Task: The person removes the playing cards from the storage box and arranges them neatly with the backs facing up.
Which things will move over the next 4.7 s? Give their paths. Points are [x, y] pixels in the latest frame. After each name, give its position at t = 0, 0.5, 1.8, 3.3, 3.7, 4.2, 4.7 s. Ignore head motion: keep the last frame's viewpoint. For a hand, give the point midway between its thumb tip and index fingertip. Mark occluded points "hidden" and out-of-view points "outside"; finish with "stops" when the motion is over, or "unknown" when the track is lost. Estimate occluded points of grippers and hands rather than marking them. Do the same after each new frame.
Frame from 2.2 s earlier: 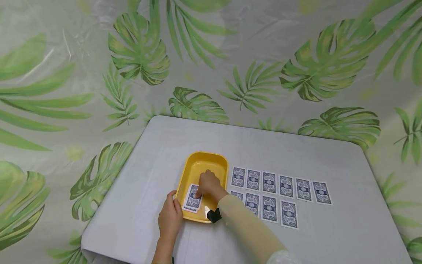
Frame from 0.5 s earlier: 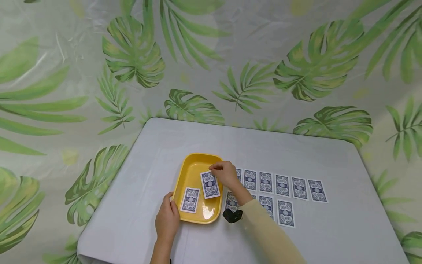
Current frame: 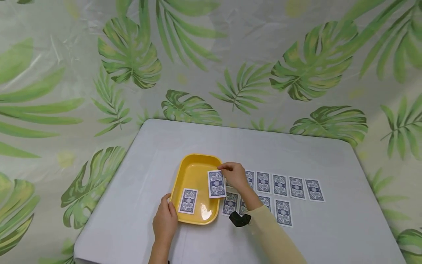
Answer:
blue-backed playing card: [217, 184] [227, 186] [258, 196] [290, 203] [299, 209] [306, 215] [306, 217]
right hand: [223, 168] [234, 171] [265, 182] [300, 190] [309, 195] [315, 201] [313, 203]

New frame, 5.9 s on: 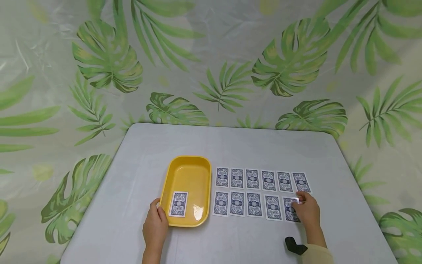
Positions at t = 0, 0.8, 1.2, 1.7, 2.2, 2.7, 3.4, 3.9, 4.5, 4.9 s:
right hand: [297, 198] [284, 193] [259, 186] [238, 179] [220, 173] [203, 172] [190, 178] [189, 181] [186, 196] [186, 198]

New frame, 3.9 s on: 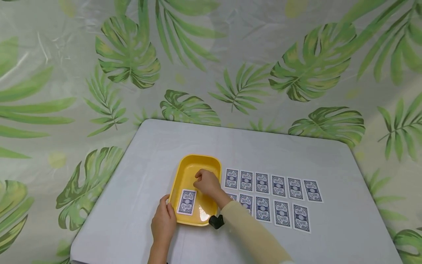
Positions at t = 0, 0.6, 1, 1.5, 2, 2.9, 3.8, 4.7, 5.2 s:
blue-backed playing card: [187, 202] [187, 202] [186, 202] [186, 204] [188, 203] [199, 193] [228, 189] [256, 194] [273, 198]
right hand: [199, 180] [195, 195] [195, 197] [195, 196] [195, 190] [206, 178] [235, 173] [264, 179] [282, 183]

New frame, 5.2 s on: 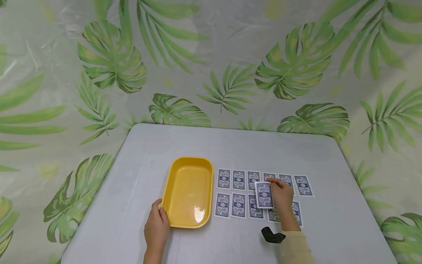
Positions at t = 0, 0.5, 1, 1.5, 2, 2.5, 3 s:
blue-backed playing card: [264, 195] [280, 199] [296, 206] [307, 211] [314, 217] stops
right hand: [273, 180] [289, 184] [306, 191] [314, 197] [322, 203] [320, 202] [317, 200]

